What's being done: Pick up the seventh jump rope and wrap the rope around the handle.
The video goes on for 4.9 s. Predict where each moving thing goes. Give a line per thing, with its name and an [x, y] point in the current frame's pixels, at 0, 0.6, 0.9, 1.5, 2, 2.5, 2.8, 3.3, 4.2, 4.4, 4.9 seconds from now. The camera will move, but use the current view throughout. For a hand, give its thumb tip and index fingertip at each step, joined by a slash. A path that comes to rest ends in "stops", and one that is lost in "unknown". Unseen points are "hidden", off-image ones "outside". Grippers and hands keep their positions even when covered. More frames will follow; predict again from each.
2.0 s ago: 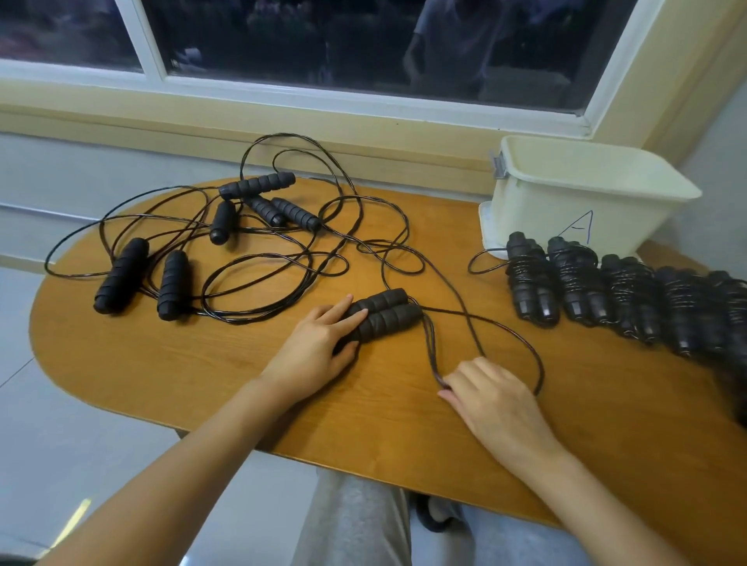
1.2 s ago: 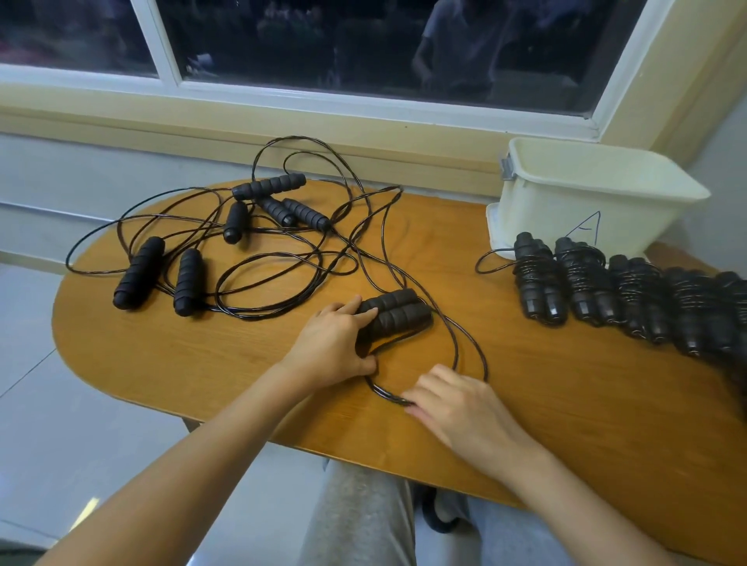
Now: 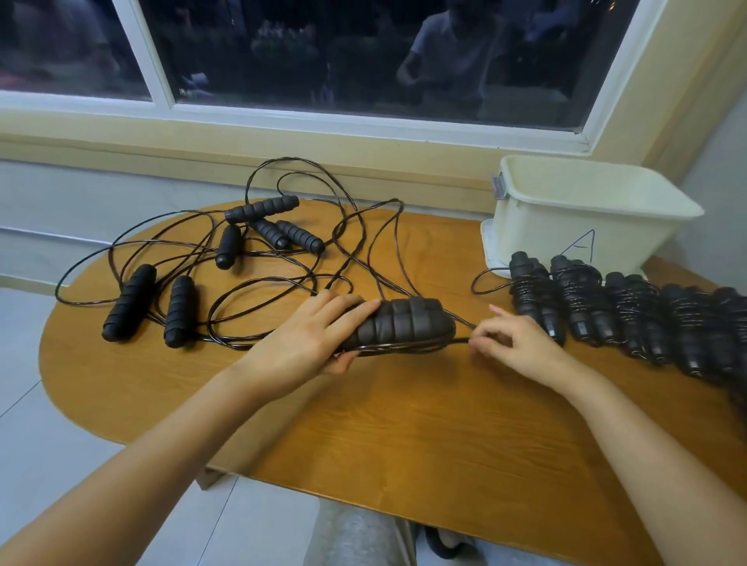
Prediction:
black jump rope with foam handles: [394, 324] [395, 329] [414, 314] [421, 317] [403, 300] [423, 356] [424, 340] [412, 301] [402, 283] stops
left hand: [358, 348]/[373, 294] [357, 368]/[355, 308] [390, 344]/[385, 283] [436, 337]/[419, 283] [416, 325]/[406, 260] [422, 385]/[417, 291] [415, 360]/[400, 277] [428, 338]/[376, 283] [419, 302]/[384, 261] [414, 296]/[380, 255] [417, 299]/[386, 256]
right hand: [466, 342]/[470, 354] [397, 333]/[399, 362] [415, 355]/[410, 367] [412, 356]/[406, 345] [438, 384]/[426, 390] [468, 326]/[483, 347] [427, 276]/[438, 299] [448, 359]/[442, 346] [442, 378]/[455, 374] [444, 381]/[445, 347] [480, 375]/[463, 370]

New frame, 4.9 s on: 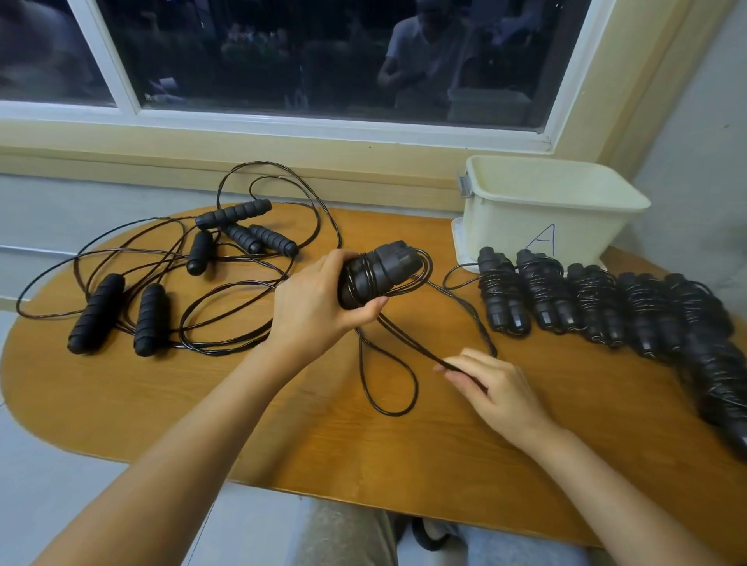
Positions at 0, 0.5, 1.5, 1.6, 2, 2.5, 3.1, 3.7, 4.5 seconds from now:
black jump rope with foam handles: [370, 275] [389, 315] [391, 290] [391, 291] [390, 291] [391, 302] [412, 262] [435, 271] [450, 277]
left hand: [383, 296]/[354, 256] [402, 338]/[391, 278] [407, 313]/[368, 268] [408, 311]/[370, 268] [414, 305]/[385, 272] [405, 317]/[385, 315] [403, 271]/[408, 252] [425, 303]/[430, 260] [430, 297]/[432, 292]
right hand: [447, 366]/[433, 363] [463, 301]/[472, 331] [430, 313]/[418, 330] [422, 319]/[405, 320] [404, 314]/[403, 311] [396, 315]/[443, 217] [423, 283]/[435, 253] [430, 278]/[452, 240] [445, 283]/[467, 258]

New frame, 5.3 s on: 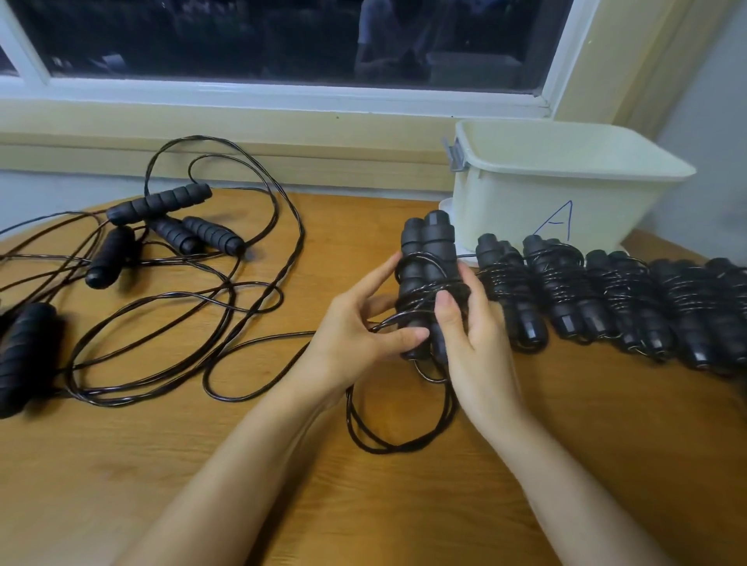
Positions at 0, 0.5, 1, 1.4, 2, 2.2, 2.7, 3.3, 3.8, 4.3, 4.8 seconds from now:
black jump rope with foam handles: [428, 284] [414, 284] [420, 293] [417, 297] [426, 280] [447, 269] [495, 333] [476, 325] [444, 269] [428, 285] [429, 284]
left hand: [423, 336]/[398, 249] [415, 324]/[394, 253] [420, 344]/[397, 257] [404, 341]/[391, 259] [401, 354]/[395, 253] [413, 343]/[405, 308] [365, 338]/[356, 324] [431, 375]/[429, 306] [425, 285]/[425, 263] [426, 322]/[414, 269] [406, 301]/[394, 252]
right hand: [438, 284]/[454, 254] [412, 325]/[413, 254] [391, 375]/[410, 268] [385, 378]/[403, 262] [395, 363]/[403, 298] [410, 347]/[422, 284] [456, 405]/[472, 331] [435, 388]/[454, 316] [406, 330]/[427, 261] [385, 350]/[444, 260] [423, 328]/[433, 274]

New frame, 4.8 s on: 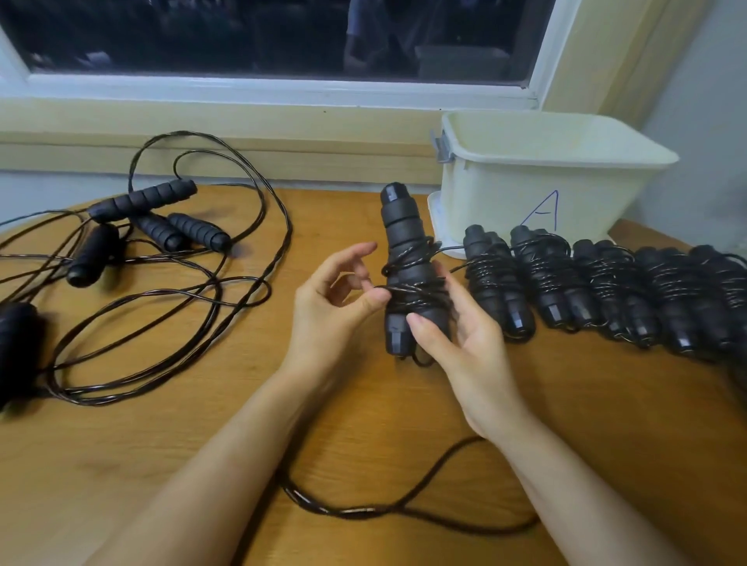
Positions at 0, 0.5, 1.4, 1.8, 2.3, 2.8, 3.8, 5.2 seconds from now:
black jump rope with foam handles: [413, 274] [413, 291] [394, 282] [417, 289] [424, 289] [416, 285] [422, 291] [414, 291]
left hand: [391, 292]/[378, 243] [407, 307]/[395, 259] [392, 293]/[375, 256] [392, 311]/[385, 265] [407, 314]/[395, 261] [394, 299]/[372, 248] [397, 317]/[388, 255] [393, 301]/[380, 252]
right hand: [408, 319]/[418, 265] [425, 278]/[442, 239] [364, 335]/[415, 239] [393, 337]/[446, 249] [395, 332]/[451, 258] [398, 329]/[435, 259] [415, 315]/[432, 266] [440, 298]/[444, 262]

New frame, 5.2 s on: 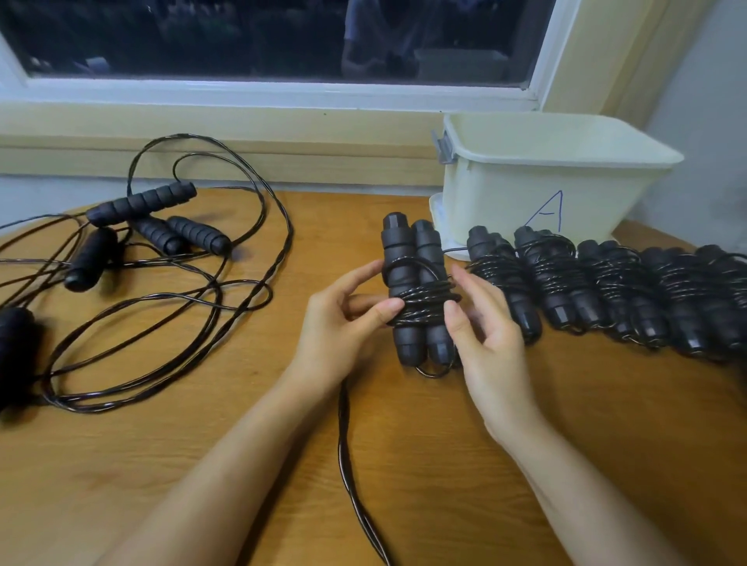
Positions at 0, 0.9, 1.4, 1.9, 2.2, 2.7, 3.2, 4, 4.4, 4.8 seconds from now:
black jump rope with foam handles: [419, 293] [430, 293] [438, 290] [441, 283] [473, 305] [446, 272] [415, 293] [418, 308] stops
left hand: [398, 304]/[384, 253] [405, 315]/[392, 261] [409, 322]/[403, 266] [388, 315]/[369, 311] [316, 331]/[288, 323] [410, 285]/[382, 244] [416, 293]/[392, 278] [395, 296]/[392, 261] [393, 292]/[390, 264] [401, 299]/[383, 272]
right hand: [446, 300]/[449, 263] [395, 330]/[456, 262] [412, 329]/[464, 257] [443, 339]/[449, 271] [476, 357]/[485, 293] [424, 308]/[452, 252] [407, 322]/[420, 272] [406, 353]/[407, 310] [417, 347]/[412, 302] [401, 337]/[438, 256]

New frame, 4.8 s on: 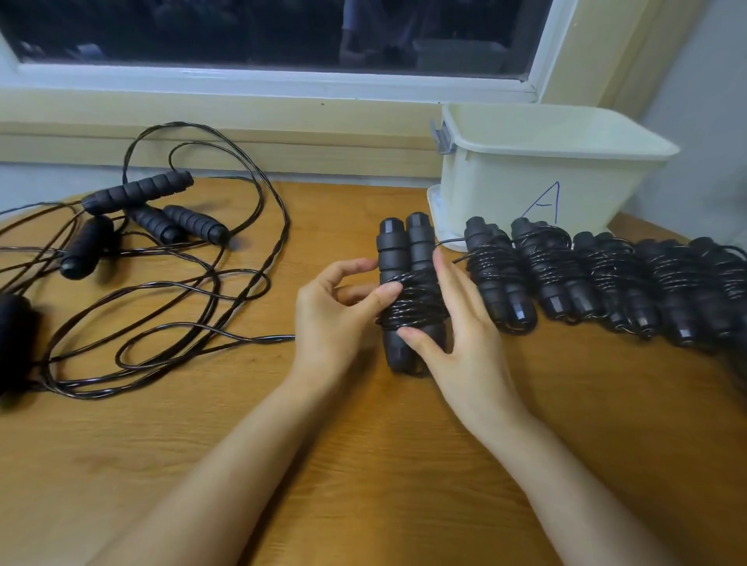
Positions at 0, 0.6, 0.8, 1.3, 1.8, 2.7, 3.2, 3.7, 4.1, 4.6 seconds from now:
black jump rope with foam handles: [412, 294] [433, 291] [433, 288] [442, 288] [419, 287] [419, 283] [422, 284] [436, 278] [412, 277] [411, 285]
left hand: [399, 286]/[381, 260] [429, 308]/[416, 257] [421, 309]/[414, 261] [406, 298]/[410, 276] [396, 291]/[402, 266] [393, 289]/[383, 263] [411, 295]/[391, 269] [403, 290]/[405, 247] [385, 280]/[388, 246] [396, 284]/[392, 262]
right hand: [399, 325]/[436, 245] [394, 340]/[462, 249] [402, 332]/[458, 244] [411, 323]/[460, 256] [409, 321]/[434, 259] [437, 295]/[447, 248] [381, 345]/[453, 246] [407, 317]/[450, 254] [414, 317]/[437, 262] [394, 323]/[432, 253]

